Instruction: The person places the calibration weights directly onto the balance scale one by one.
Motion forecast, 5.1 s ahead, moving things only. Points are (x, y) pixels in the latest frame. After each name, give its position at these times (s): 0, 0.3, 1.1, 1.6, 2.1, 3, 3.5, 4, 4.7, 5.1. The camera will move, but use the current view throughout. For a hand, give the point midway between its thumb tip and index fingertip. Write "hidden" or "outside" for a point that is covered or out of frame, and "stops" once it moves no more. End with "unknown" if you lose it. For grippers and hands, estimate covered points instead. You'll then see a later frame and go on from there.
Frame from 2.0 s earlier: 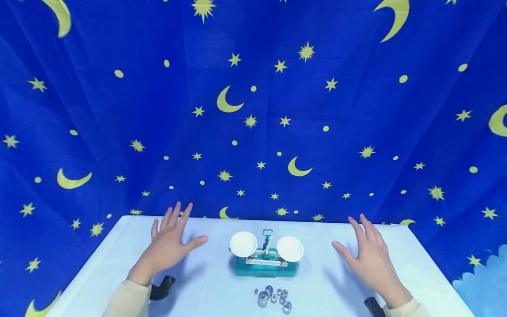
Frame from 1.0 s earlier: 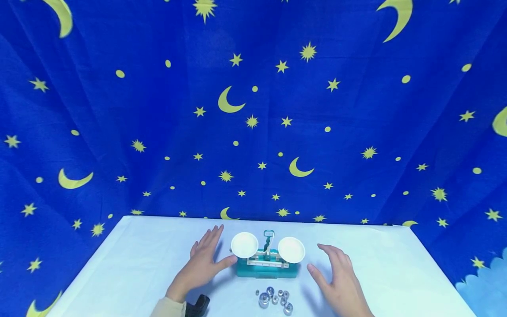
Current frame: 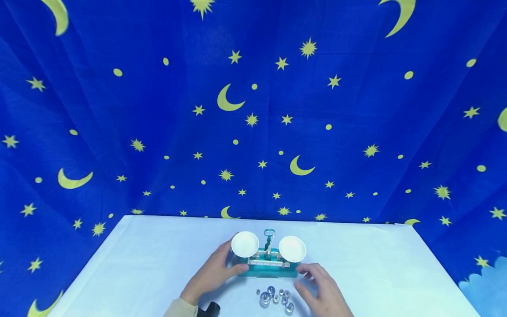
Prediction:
small steel calibration weight: (287, 294) (287, 294) (287, 294) (287, 294) (286, 295) (287, 293) (287, 290) (286, 283) (286, 275) (286, 270)
right hand: (291, 277) (288, 281) (283, 292) (284, 295) (285, 295) (285, 294) (286, 291) (284, 285) (283, 276) (283, 272)

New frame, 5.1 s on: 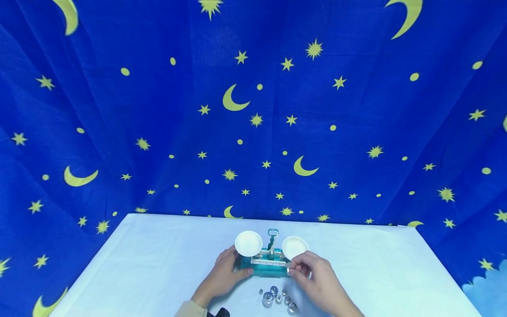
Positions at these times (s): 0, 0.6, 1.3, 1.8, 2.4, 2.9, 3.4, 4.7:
small steel calibration weight: (289, 270) (290, 263) (290, 257) (289, 251) (289, 248) stops
right hand: (287, 271) (289, 264) (289, 256) (288, 250) (287, 247) (287, 245) (287, 246) (289, 252)

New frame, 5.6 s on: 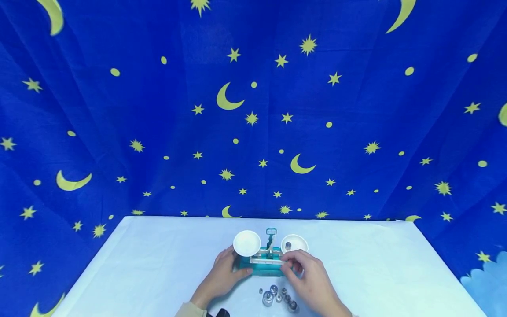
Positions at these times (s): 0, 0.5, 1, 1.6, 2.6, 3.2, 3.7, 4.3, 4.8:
right hand: (280, 264) (272, 275) (269, 283) (266, 290) (269, 291) (269, 288) (269, 288) (270, 286) (271, 283)

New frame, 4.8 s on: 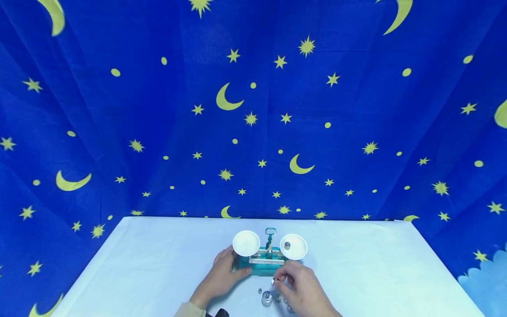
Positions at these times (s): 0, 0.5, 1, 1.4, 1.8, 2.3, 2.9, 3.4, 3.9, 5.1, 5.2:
medium steel calibration weight: (275, 282) (277, 278) (279, 274) (282, 269) (285, 266) (288, 261) (291, 254) (294, 248) (295, 243) stops
right hand: (270, 283) (273, 278) (276, 274) (280, 270) (283, 266) (287, 260) (290, 254) (292, 247) (292, 242) stops

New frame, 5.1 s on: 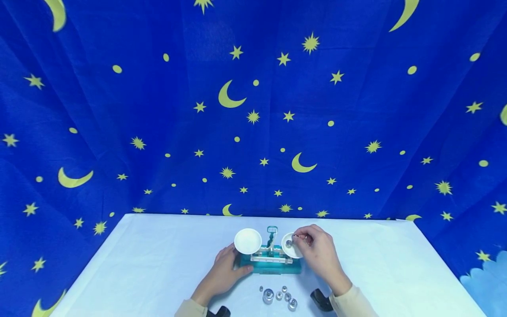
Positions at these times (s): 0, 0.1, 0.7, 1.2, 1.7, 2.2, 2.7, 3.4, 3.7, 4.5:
right hand: (293, 237) (293, 237) (291, 238) (293, 236) (293, 244) (289, 256) (285, 267) (280, 276) (279, 278) (280, 284)

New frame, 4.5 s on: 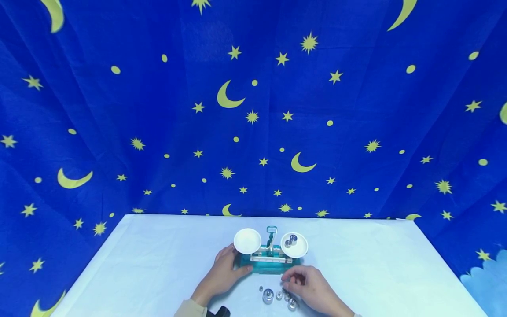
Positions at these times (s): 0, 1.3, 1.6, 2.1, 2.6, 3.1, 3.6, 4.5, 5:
tiny steel calibration weight: (284, 289) (284, 290) (284, 289) (286, 286) (287, 283) (288, 279) (292, 274) (295, 261) (297, 254)
right hand: (280, 284) (281, 290) (282, 289) (284, 285) (284, 282) (286, 279) (289, 272) (293, 261) (295, 255)

